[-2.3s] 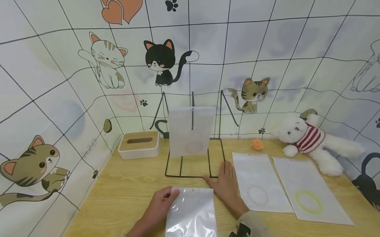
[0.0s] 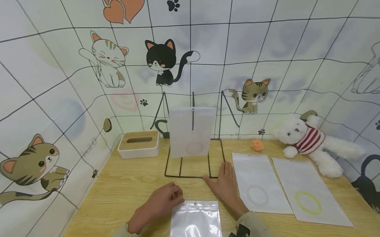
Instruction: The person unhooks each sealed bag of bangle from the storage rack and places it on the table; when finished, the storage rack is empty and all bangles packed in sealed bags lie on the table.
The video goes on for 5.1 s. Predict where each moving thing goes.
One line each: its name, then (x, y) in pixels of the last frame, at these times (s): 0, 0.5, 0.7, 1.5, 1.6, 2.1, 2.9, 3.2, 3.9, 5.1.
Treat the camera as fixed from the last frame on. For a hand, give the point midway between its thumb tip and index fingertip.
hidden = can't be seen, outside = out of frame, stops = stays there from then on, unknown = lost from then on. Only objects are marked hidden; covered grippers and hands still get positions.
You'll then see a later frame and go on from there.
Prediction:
sealed bag with light pink bangle: (191, 132) (191, 132) (191, 132) (193, 133) (194, 134) (190, 140) (188, 155) (188, 159) (176, 171) (126, 188)
left hand: (185, 199) (174, 160) (172, 145) (177, 124) (179, 123) (181, 123) (178, 128) (175, 133) (160, 144) (115, 160)

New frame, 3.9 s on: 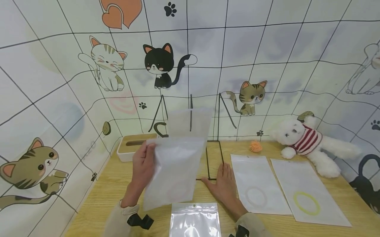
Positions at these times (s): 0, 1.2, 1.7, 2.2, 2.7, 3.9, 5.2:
sealed bag with light pink bangle: (174, 172) (126, 189) (117, 194) (116, 199) (121, 197) (115, 189) (115, 189)
left hand: (158, 146) (114, 162) (109, 165) (108, 171) (110, 173) (112, 163) (175, 122)

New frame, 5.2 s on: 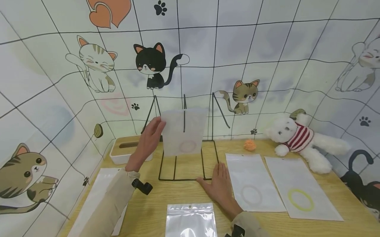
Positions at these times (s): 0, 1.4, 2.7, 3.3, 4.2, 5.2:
sealed bag with pink bangle: (183, 133) (180, 148) (171, 163) (155, 174) (138, 193) (142, 211)
left hand: (168, 122) (163, 126) (160, 138) (146, 147) (129, 161) (131, 183)

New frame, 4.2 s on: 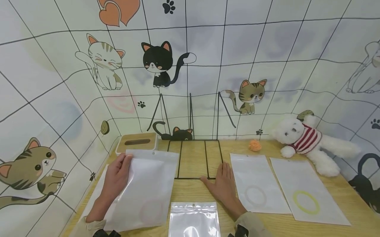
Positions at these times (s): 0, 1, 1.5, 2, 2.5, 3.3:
sealed bag with pink bangle: (142, 190) (146, 207) (145, 213) (145, 215) (147, 217) (148, 217)
left hand: (135, 159) (136, 180) (135, 188) (134, 193) (132, 199) (126, 194)

